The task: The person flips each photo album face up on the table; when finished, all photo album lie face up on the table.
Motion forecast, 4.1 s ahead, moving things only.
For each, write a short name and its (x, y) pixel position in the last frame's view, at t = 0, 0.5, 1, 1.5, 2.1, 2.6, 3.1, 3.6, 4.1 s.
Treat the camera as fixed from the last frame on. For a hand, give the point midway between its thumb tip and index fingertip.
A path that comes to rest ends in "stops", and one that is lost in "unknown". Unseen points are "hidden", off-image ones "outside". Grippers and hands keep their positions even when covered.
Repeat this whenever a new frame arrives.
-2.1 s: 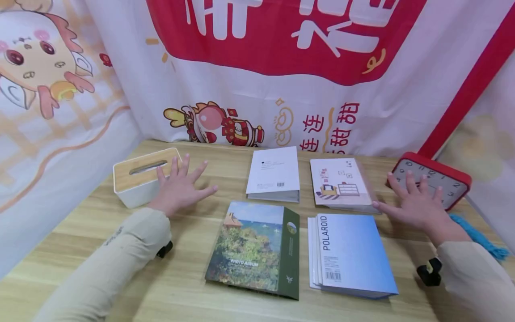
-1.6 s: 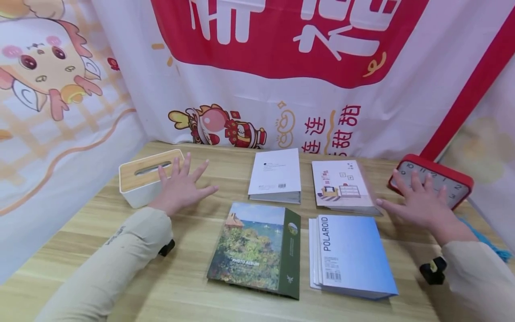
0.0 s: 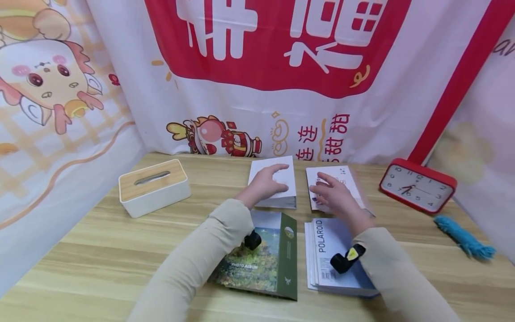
white photo album: (273, 182) (273, 182) (272, 180) (273, 179) (281, 171) (285, 171) (283, 171) (280, 169) (277, 169)
left hand: (284, 176) (290, 188) (290, 190) (291, 191) (287, 175) (277, 170) (279, 170) (289, 174) (287, 173)
right hand: (311, 180) (301, 192) (297, 194) (296, 194) (296, 180) (291, 171) (285, 179) (280, 192) (278, 194)

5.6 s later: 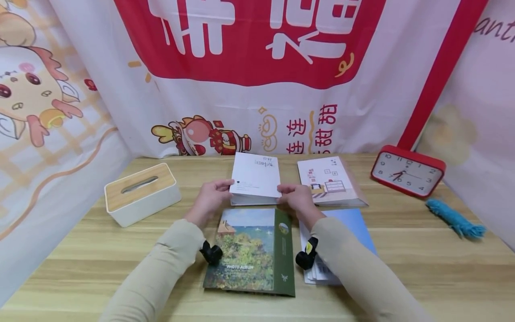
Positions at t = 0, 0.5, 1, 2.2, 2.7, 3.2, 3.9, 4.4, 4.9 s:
pink illustrated photo album: (328, 181) (328, 181) (328, 181) (328, 181) (328, 181) (329, 180) (332, 176) (332, 171) (322, 167)
left hand: (230, 187) (229, 188) (233, 173) (339, 164) (336, 187) (334, 192) (332, 190) (326, 179) (312, 175)
right hand: (273, 195) (271, 196) (287, 182) (365, 177) (365, 188) (358, 191) (359, 185) (355, 170) (338, 162)

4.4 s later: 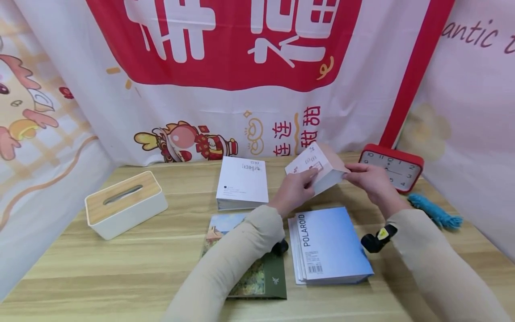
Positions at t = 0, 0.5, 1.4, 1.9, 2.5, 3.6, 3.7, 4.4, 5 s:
pink illustrated photo album: (317, 171) (307, 168) (298, 169) (293, 169) (290, 171) (287, 171) (291, 172) (295, 178) (298, 180)
left hand: (312, 179) (298, 176) (288, 181) (284, 173) (298, 171) (286, 174) (282, 175) (276, 187) (277, 195)
right hand: (339, 169) (322, 162) (304, 169) (297, 176) (295, 182) (298, 183) (300, 182) (305, 184) (309, 189)

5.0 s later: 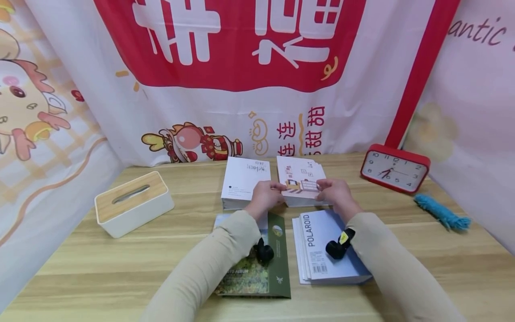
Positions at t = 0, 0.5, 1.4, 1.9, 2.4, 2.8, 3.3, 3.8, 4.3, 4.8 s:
green landscape photo album: (249, 254) (249, 254) (249, 254) (249, 254) (247, 253) (246, 250) (248, 239) (257, 228) stops
left hand: (281, 195) (280, 192) (267, 217) (262, 250) (265, 269) (264, 276) (264, 261) (261, 245) (244, 237) (241, 237)
right hand: (314, 189) (311, 189) (290, 211) (274, 246) (271, 257) (272, 258) (270, 248) (272, 237) (261, 230) (257, 232)

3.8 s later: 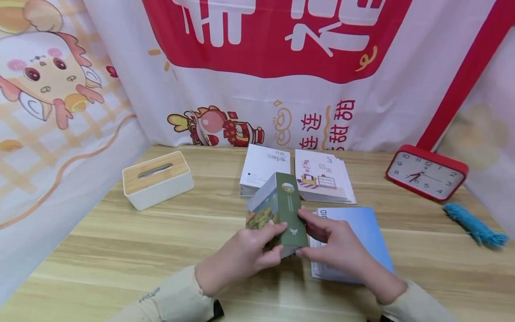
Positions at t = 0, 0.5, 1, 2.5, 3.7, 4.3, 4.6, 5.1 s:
green landscape photo album: (276, 219) (277, 216) (274, 217) (265, 217) (251, 229) (248, 228) (246, 228) (243, 229)
left hand: (281, 237) (265, 227) (262, 227) (270, 230) (216, 251) (212, 250) (212, 248) (220, 241)
right hand: (292, 230) (282, 222) (278, 224) (275, 240) (253, 253) (247, 253) (264, 237) (308, 223)

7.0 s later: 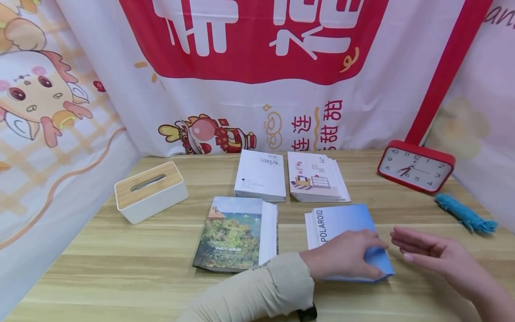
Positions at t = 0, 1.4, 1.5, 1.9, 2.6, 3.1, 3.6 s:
blue Polaroid photo album: (347, 241) (341, 217) (339, 216) (328, 217) (318, 219) (313, 219) (312, 220)
left hand: (382, 259) (361, 207) (357, 206) (336, 218) (313, 235) (307, 232) (325, 231)
right hand: (393, 240) (366, 218) (361, 215) (344, 220) (327, 233) (316, 235) (317, 235)

